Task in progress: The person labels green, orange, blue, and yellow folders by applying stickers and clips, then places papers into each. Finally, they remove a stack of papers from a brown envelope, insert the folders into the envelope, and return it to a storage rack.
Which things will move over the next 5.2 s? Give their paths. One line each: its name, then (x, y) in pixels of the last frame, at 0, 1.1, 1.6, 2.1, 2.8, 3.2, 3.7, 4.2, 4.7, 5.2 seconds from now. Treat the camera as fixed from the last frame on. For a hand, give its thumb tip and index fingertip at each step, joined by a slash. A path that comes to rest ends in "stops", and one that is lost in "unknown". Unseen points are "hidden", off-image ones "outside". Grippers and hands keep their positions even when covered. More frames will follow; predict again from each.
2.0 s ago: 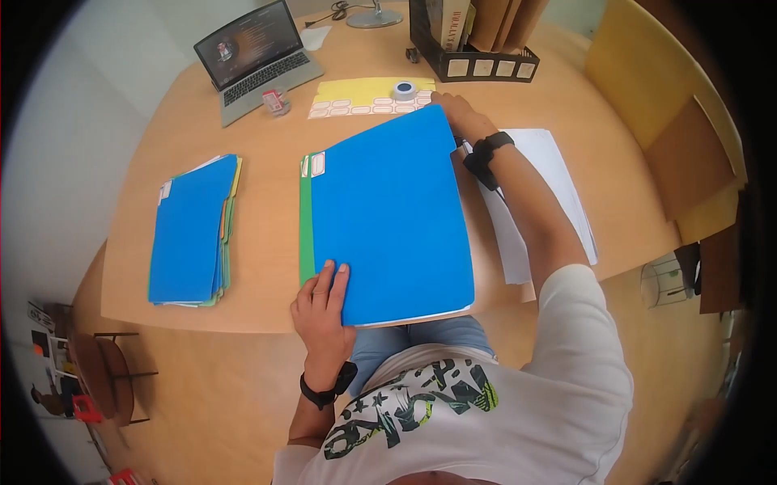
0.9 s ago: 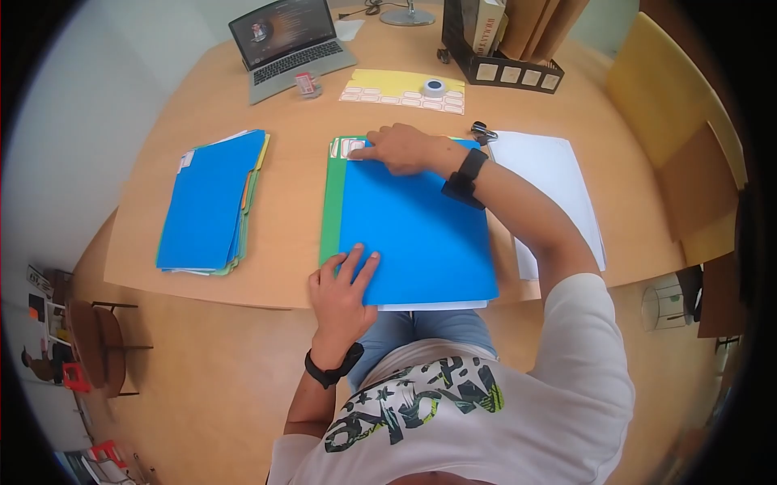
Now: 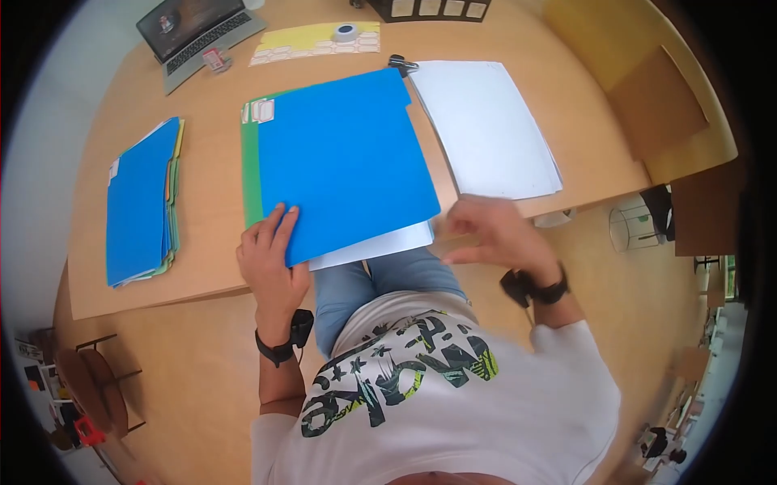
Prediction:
blue folder: (344, 167) (357, 221) (312, 200) (142, 204) (137, 203) (141, 195) stops
green folder: (251, 170) (251, 170) (251, 170) (251, 170) (251, 170) (251, 170) (323, 164) stops
left hand: (293, 256)/(295, 210) (331, 322)/(277, 278) (251, 313)/(224, 274) (105, 269)/(100, 251) (119, 249)/(103, 231) (343, 256)/(329, 212) (335, 245)/(329, 222) (327, 243)/(318, 234) (342, 257)/(331, 213) (319, 245)/(326, 217)
right hand: (445, 260)/(458, 231) (447, 253)/(425, 246) (430, 239)/(406, 225) (406, 192)/(394, 184) (398, 197)/(389, 194) (414, 203)/(405, 195) (478, 209)/(484, 170) (488, 199)/(484, 182) (493, 192)/(491, 189) (494, 193)/(492, 181)

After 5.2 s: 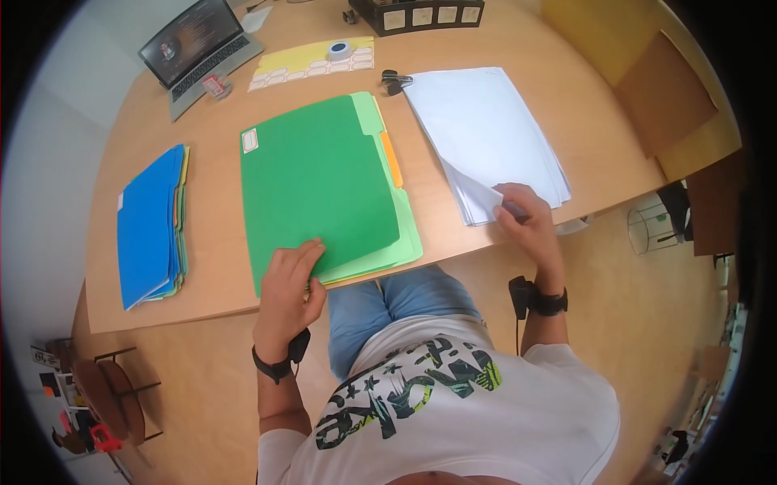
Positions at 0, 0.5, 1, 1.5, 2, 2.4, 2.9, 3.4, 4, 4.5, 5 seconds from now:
green folder: (322, 188) (325, 193) (232, 208) (253, 200) (259, 204) (252, 198) (272, 198) (340, 192) (336, 193) (245, 217) (247, 219)
white paper sheet: (486, 138) (512, 122) (307, 162) (327, 193) (326, 194) (331, 199) (338, 196) (376, 283) (400, 259) (332, 199) (330, 200)
black binder clip: (395, 81) (395, 81) (395, 81) (395, 81) (395, 81) (395, 81) (395, 49) (312, 65) (329, 41) (282, 91) (269, 111)
left hand: (317, 272)/(322, 245) (263, 259)/(267, 242) (195, 285)/(203, 262) (256, 264)/(251, 249) (263, 261)/(264, 245) (254, 265)/(250, 243) (275, 269)/(264, 239) (302, 282)/(307, 239) (279, 273)/(272, 239) (252, 297)/(235, 273) (253, 299)/(233, 273)
right hand: (498, 209)/(495, 196) (574, 167)/(574, 163) (332, 250)/(307, 226) (310, 295)/(293, 249) (329, 280)/(320, 225) (413, 90)/(408, 67) (397, 56)/(398, 61) (318, 67)/(320, 63) (329, 40)/(329, 46) (281, 89)/(282, 91) (268, 109)/(267, 111)

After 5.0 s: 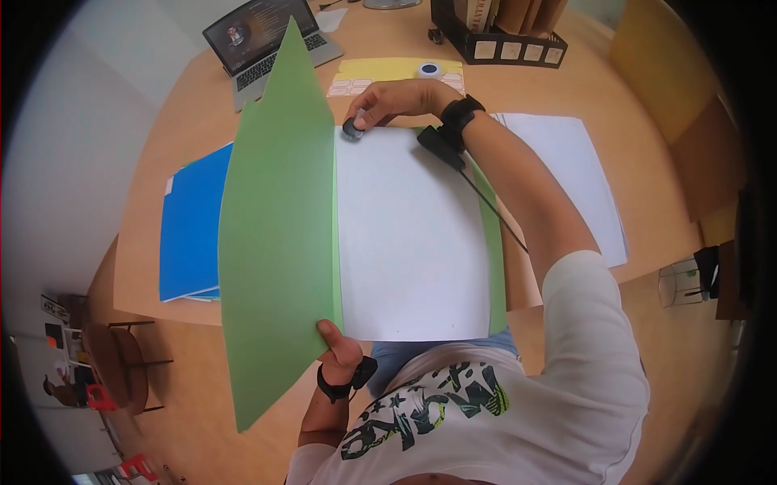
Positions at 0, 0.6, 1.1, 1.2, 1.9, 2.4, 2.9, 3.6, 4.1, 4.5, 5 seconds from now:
green folder: (310, 230) (382, 216) (405, 218) (402, 216) (389, 223) (391, 248) (404, 258) (446, 278) (425, 296) (394, 304) (173, 230)
white paper sheet: (413, 235) (470, 279) (445, 319) (443, 318) (437, 319) (437, 319) (434, 304) (468, 308) hidden hidden hidden
black binder clip: (353, 127) (465, 111) stops
left hand: (320, 323)/(299, 292) (345, 306)/(349, 270) (367, 313)/(377, 278) (366, 313)/(376, 277) (365, 312)/(375, 280) (367, 311)/(377, 281) (350, 309)/(363, 278) (355, 332)/(367, 307) (355, 350)/(337, 325) (336, 357)/(327, 342) (156, 300)/(148, 288)
right hand: (356, 126)/(351, 127) (479, 120)/(464, 107) (431, 93)/(401, 88) (427, 96)/(398, 92) (405, 104)/(372, 102) (377, 167)/(339, 164) (500, 184)/(503, 203) (479, 346)/(499, 327) (497, 331)/(479, 316) (488, 336)/(472, 314) (489, 327)/(480, 303)

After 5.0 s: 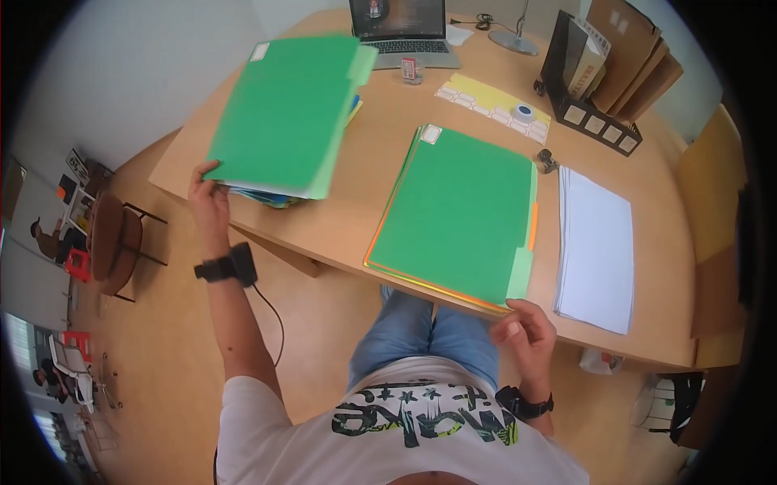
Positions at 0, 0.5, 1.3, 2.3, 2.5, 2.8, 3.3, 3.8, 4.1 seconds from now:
green folder: (289, 116) (282, 142) (266, 137) stops
green folder: (455, 216) (455, 216) (455, 216) (452, 218) (444, 216) (417, 204) (406, 195) (393, 181) (393, 180)
white paper sheet: (597, 249) (597, 249) (597, 249) (597, 249) (597, 249) (596, 254) (603, 249) (476, 228) (472, 227)
left hand: (215, 177)/(214, 163) (210, 183)/(222, 171) (460, 296)/(471, 253) (423, 241)/(423, 226) (400, 232)/(400, 225) (363, 227)/(363, 217) (349, 216)/(364, 213) (345, 213)/(357, 199) (372, 228)/(380, 220)
right hand: (511, 323)/(510, 302) (522, 305)/(520, 295) (515, 311)/(529, 290) (512, 313)/(515, 304) (562, 310)/(581, 288) (576, 314)/(590, 295) (612, 302)/(616, 289) (424, 281)/(425, 262) (416, 285)/(418, 263)

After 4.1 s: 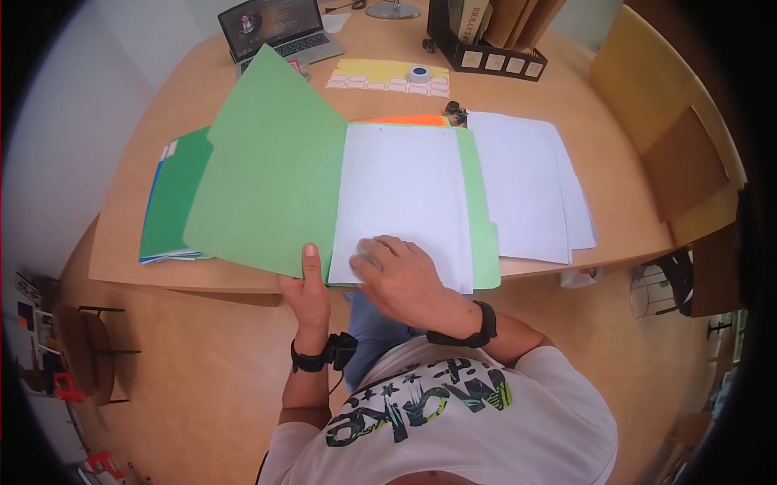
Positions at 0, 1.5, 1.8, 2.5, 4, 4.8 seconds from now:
green folder: (310, 188) (301, 199) (293, 197) (295, 198) (295, 200) (385, 193)
white paper sheet: (403, 206) (399, 200) (393, 193) (393, 193) (395, 193) (454, 221)
black binder clip: (455, 113) (455, 107) (409, 72) (346, 108) (420, 103) (420, 103)
left hand: (303, 247)/(308, 235) (313, 255)/(314, 237) (307, 258)/(301, 236) (305, 262)/(292, 242) (309, 261)/(300, 239) (346, 258)/(347, 224)
right hand: (369, 285)/(362, 263) (462, 117)/(459, 103) (418, 80)/(415, 79) (356, 109)/(353, 109) (409, 89)/(402, 91) (406, 91)/(397, 89)

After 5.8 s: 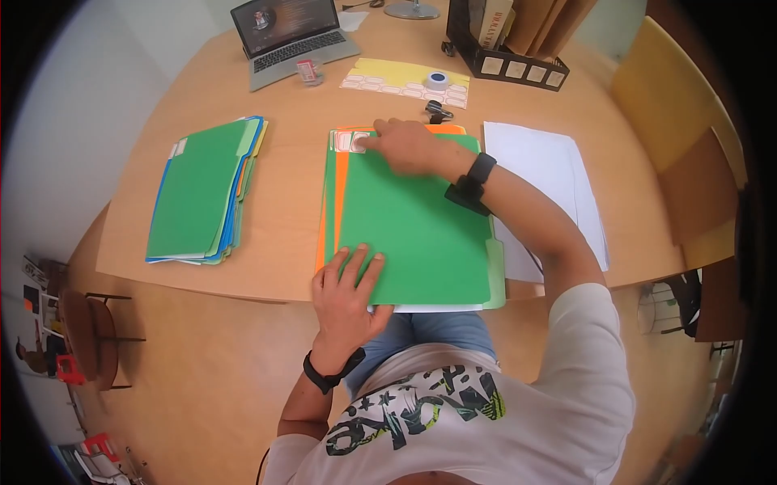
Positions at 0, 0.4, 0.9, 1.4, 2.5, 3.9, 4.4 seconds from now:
green folder: (420, 223) (418, 232) (421, 244) (434, 246) (180, 182) (238, 186) (238, 186)
white paper sheet: (437, 308) (440, 325) (429, 327) hidden hidden hidden hidden
white paper sheet: (543, 182) (543, 182) (543, 182) (543, 182) (543, 182) (543, 182) (552, 198)
left hand: (382, 292)/(379, 256) (382, 308)/(382, 279) (374, 312)/(373, 292) (386, 339)/(361, 317) (158, 248)/(161, 246) (420, 300)/(412, 259) (416, 298)/(407, 260)
right hand: (389, 154)/(367, 142) (396, 145)/(402, 135) (407, 141)/(405, 126) (515, 316)/(507, 329) (483, 319)/(481, 311) (503, 293)/(507, 271) (556, 276)/(567, 238)

